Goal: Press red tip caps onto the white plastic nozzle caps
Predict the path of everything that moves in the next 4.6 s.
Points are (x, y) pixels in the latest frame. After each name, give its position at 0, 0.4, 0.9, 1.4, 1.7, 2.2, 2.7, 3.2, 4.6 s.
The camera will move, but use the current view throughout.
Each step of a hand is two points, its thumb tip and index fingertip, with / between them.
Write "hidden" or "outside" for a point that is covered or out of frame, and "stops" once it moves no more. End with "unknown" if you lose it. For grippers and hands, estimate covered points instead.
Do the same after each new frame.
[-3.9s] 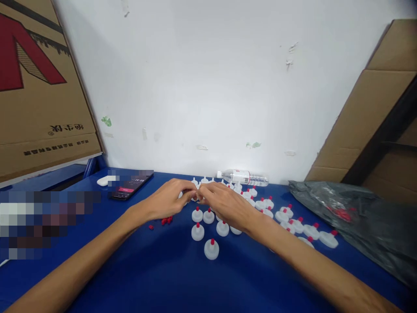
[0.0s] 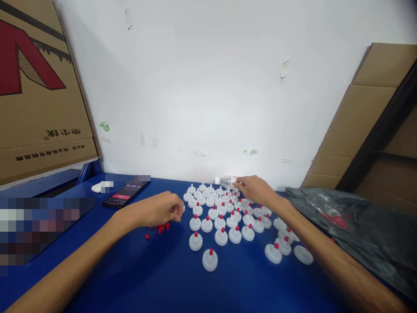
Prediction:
white plastic nozzle cap: hidden hidden (210, 194) (206, 197) (227, 183) (236, 195) hidden hidden hidden
small red tip cap: hidden hidden hidden hidden hidden hidden hidden (192, 199) (201, 192)
left hand: (180, 219)/(176, 223) (195, 200)/(197, 199) (200, 198)/(202, 196) (199, 195)/(197, 206) (187, 204)/(185, 207) (171, 227)/(171, 229) (175, 218)/(175, 222) (192, 202)/(196, 201) (198, 194)/(206, 194)
right hand: (234, 185)/(237, 191) (228, 183)/(233, 184) (206, 202)/(201, 188) (206, 200)/(200, 198) (228, 177)/(223, 179) (232, 195)/(236, 193) (219, 190)/(220, 197) (210, 198)/(209, 202) (218, 199)/(199, 188)

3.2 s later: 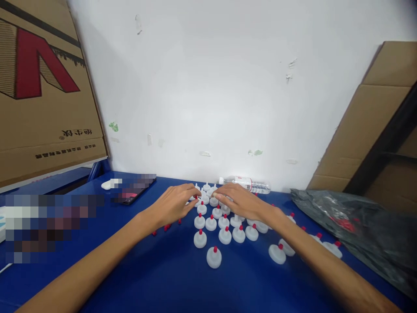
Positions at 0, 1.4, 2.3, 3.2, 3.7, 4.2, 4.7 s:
small red tip cap: (197, 197) (206, 191) (212, 194) hidden hidden hidden hidden
left hand: (197, 200)/(201, 200) (203, 193)/(211, 193) (192, 209)/(191, 209) (195, 196)/(199, 197) (205, 194)/(207, 194) (202, 191)/(206, 191) (203, 193)/(206, 204)
right hand: (215, 197)/(213, 202) (223, 199)/(204, 187) (213, 197)/(212, 193) (217, 192)/(216, 190) (209, 201)/(206, 189) (214, 195)/(205, 187) (212, 199)/(196, 192)

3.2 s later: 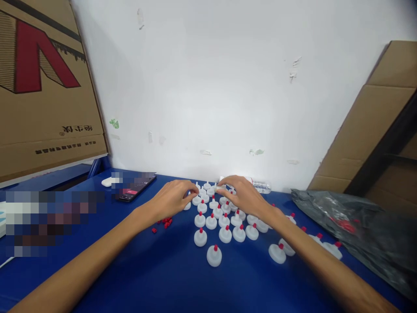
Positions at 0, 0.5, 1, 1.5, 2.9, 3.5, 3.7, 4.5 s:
left hand: (196, 194)/(200, 196) (205, 192)/(207, 193) (203, 190)/(207, 189) (204, 192)/(207, 202) (171, 218)/(171, 222) (192, 195)/(194, 198) (193, 195)/(195, 197) (203, 187)/(202, 188)
right hand: (218, 191)/(217, 189) (209, 200)/(207, 188) (215, 194)/(206, 185) (213, 198)/(197, 190) (218, 193)/(220, 204) (224, 187)/(220, 188) (223, 188)/(221, 193) (209, 193)/(206, 189)

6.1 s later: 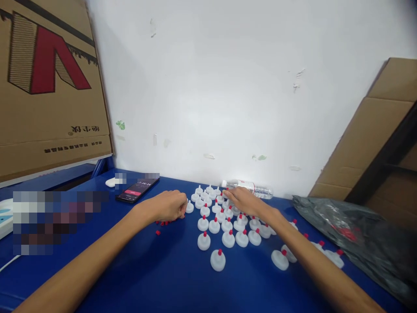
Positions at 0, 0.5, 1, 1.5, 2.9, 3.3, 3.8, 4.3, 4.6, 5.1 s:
white plastic nozzle cap: hidden hidden (217, 185) (208, 185) (220, 180) hidden hidden hidden hidden hidden
left hand: (179, 215)/(178, 220) (189, 205)/(189, 208) (200, 193)/(203, 194) (200, 180)/(203, 181) (179, 219)/(178, 214) (174, 218)/(175, 221) (184, 203)/(183, 205) (191, 200)/(194, 203) stops
right hand: (224, 191)/(233, 204) (221, 183)/(227, 198) (215, 184)/(216, 185) (205, 192)/(204, 181) (213, 180)/(213, 182) (217, 187)/(226, 200) (222, 191)/(226, 189) (223, 189)/(224, 186) (223, 183)/(221, 185) (213, 186)/(211, 188)

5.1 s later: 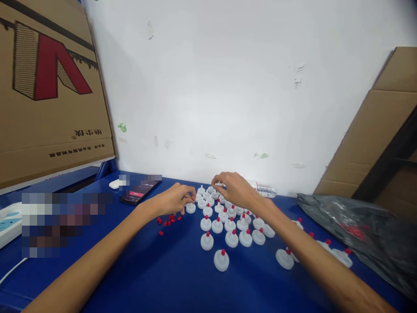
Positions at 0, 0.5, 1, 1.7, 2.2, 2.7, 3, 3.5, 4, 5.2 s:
white plastic nozzle cap: hidden hidden hidden (202, 186) (205, 181) (213, 176) (208, 183) (199, 211) (198, 216) (198, 216)
small red tip cap: hidden hidden hidden (200, 182) hidden hidden hidden hidden (199, 210) (199, 210)
left hand: (192, 200)/(194, 204) (200, 192)/(201, 193) (198, 206)/(203, 210) (200, 184)/(203, 183) (206, 185)/(206, 185) (191, 198)/(188, 199) (179, 219)/(177, 220) (183, 194)/(184, 196) (185, 196)/(189, 199) (203, 185)/(208, 183)
right hand: (215, 185)/(213, 187) (207, 182)/(214, 197) (208, 188)/(212, 197) (202, 180)/(195, 186) (200, 187)/(196, 180) (208, 180)/(205, 177) (202, 184)/(201, 188) (192, 207)/(196, 209) (198, 195)/(196, 193) (201, 187)/(197, 189)

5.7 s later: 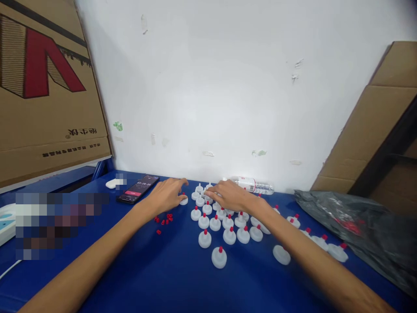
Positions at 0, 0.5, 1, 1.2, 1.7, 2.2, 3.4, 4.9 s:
left hand: (184, 195)/(186, 188) (167, 215)/(171, 219) (194, 186)/(194, 184) (196, 189)/(197, 189) (197, 183)/(194, 193) (172, 226)/(178, 217) (199, 183)/(200, 182) (184, 208)/(183, 206)
right hand: (204, 194)/(209, 202) (202, 190)/(207, 191) (204, 192)/(199, 178) (202, 193)/(198, 180) (200, 186)/(200, 182) (207, 187)/(201, 190) (204, 190)/(200, 179) (205, 187)/(200, 177)

